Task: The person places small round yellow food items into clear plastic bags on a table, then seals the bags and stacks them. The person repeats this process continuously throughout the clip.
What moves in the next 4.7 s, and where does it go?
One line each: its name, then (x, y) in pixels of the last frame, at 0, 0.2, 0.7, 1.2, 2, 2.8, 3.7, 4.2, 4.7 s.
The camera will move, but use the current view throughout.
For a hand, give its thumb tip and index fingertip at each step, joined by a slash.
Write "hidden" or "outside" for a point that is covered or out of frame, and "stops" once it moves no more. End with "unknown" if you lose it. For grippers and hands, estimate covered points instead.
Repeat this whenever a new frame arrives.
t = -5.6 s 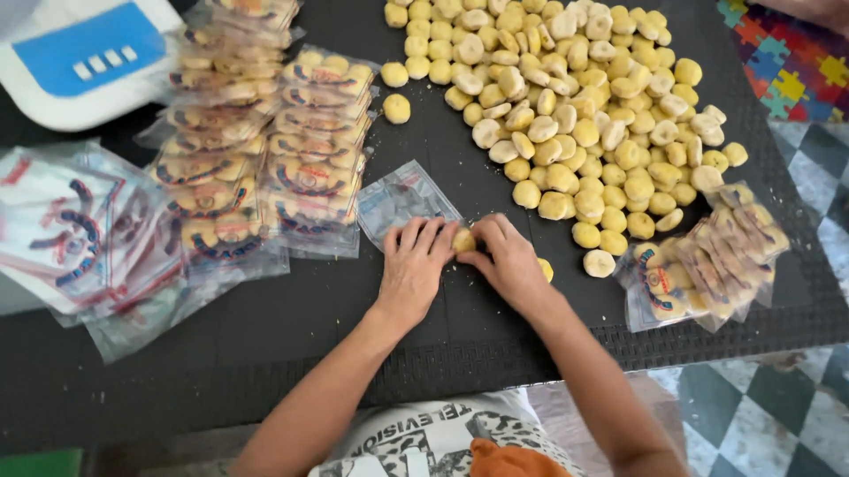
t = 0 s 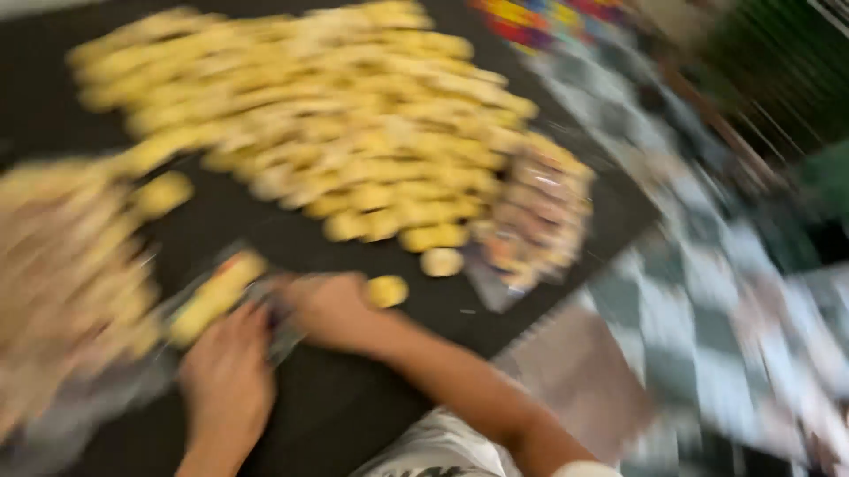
clear printed plastic bag: (236, 311) (238, 318) (231, 319) (232, 317) (232, 311) (231, 313) (216, 310) hidden hidden
round yellow cookie: hidden (350, 224) (350, 224) (330, 297) (332, 316) (284, 324) hidden hidden hidden
round yellow cookie: hidden hidden hidden (305, 249) (305, 249) (312, 261) (272, 318) hidden hidden
left hand: (251, 357)/(260, 315) (259, 356)/(252, 316) (258, 339)/(245, 311) (259, 332)/(251, 304) (261, 333)/(253, 305) (288, 336)/(262, 318) (258, 348)/(268, 326) (331, 248)/(332, 229) (265, 278)/(279, 243)
right hand: (291, 315)/(279, 293) (335, 272)/(324, 243) (332, 188)/(333, 165) (307, 306)/(322, 288) (319, 329)/(317, 297) (326, 270)/(314, 244) (288, 334)/(286, 314) unknown

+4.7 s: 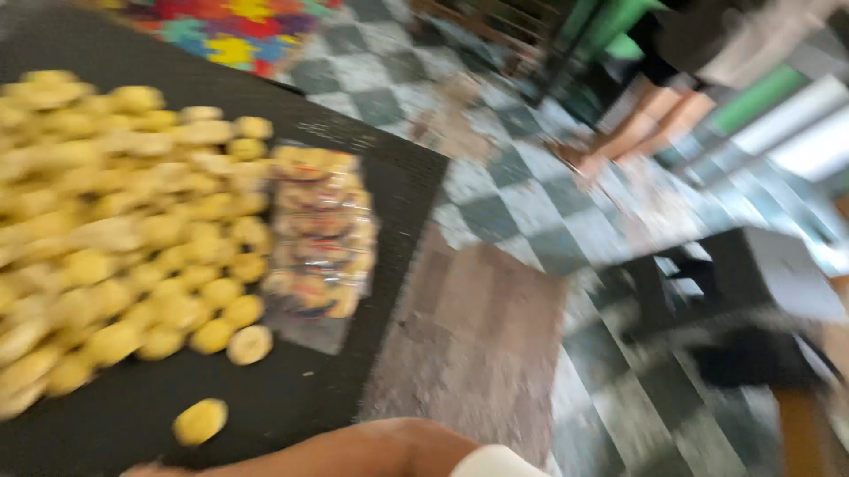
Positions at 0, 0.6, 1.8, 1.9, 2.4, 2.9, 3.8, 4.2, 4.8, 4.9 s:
left hand: (84, 449)/(81, 403) outside outside outside outside outside outside outside outside outside

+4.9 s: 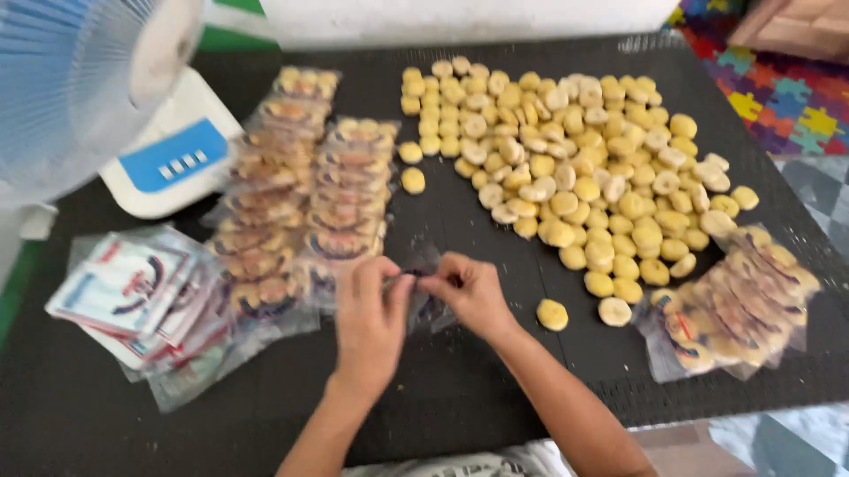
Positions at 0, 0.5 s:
left hand: (408, 280)/(397, 279) (426, 305)/(419, 287)

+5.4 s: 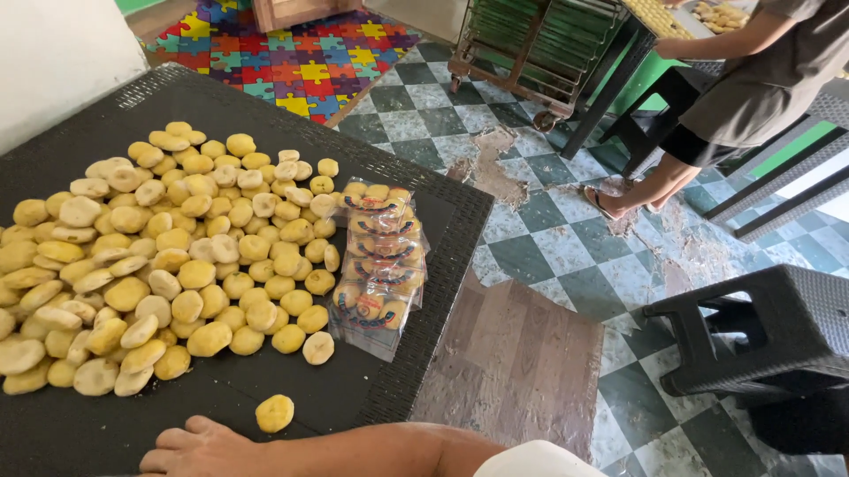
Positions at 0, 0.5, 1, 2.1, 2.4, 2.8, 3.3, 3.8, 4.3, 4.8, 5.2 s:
round yellow cookie: hidden hidden outside outside (63, 475) outside outside outside outside outside hidden
round yellow cookie: hidden hidden outside outside outside outside (68, 473) outside outside hidden hidden
right hand: outside outside outside (37, 450)/(27, 455) outside/(55, 450) outside (126, 453)/(98, 423) outside/(153, 465) outside outside outside

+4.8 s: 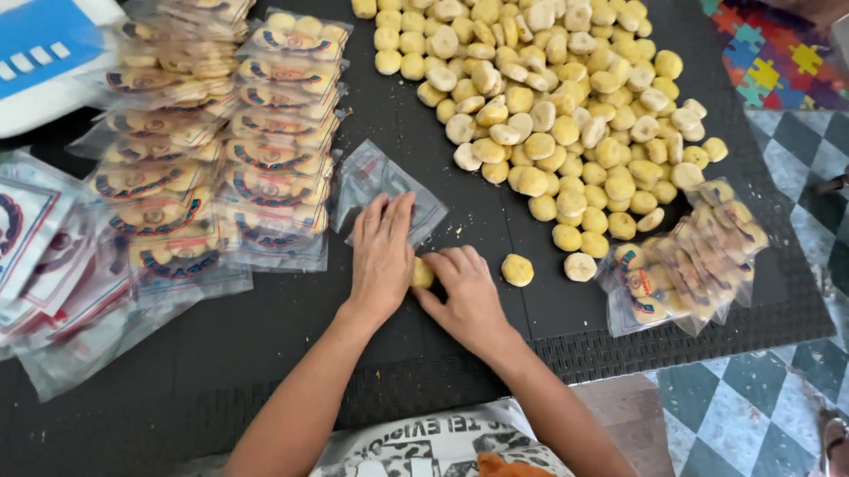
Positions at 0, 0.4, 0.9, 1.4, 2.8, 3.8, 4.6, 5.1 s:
clear printed plastic bag: (387, 199) (389, 198) (387, 220) (385, 217) (401, 248) (392, 234) (378, 226) (378, 231)
round yellow cookie: (421, 273) hidden hidden hidden hidden (391, 205) (375, 209) (375, 209)
round yellow cookie: hidden hidden hidden hidden hidden (363, 212) (350, 224) (350, 224)
round yellow cookie: (495, 171) (495, 171) (493, 169) (436, 251) (432, 261) (419, 203) (399, 198) (399, 198)
round yellow cookie: (387, 61) (387, 61) (387, 61) (387, 61) (387, 61) (387, 61) (379, 72) (437, 221)
left hand: (404, 233)/(414, 195) (416, 234)/(421, 203) (426, 251)/(425, 239) (419, 251)/(422, 228) (415, 298)/(421, 256) (363, 265)/(369, 237) (380, 265)/(392, 229) (402, 266)/(401, 236)
right hand: (416, 291)/(424, 260) (441, 241)/(433, 224) (489, 181)/(497, 160) (434, 284)/(450, 251) (439, 284)/(449, 283) (434, 265)/(427, 221) (386, 91)/(367, 72) (443, 242)/(437, 216)

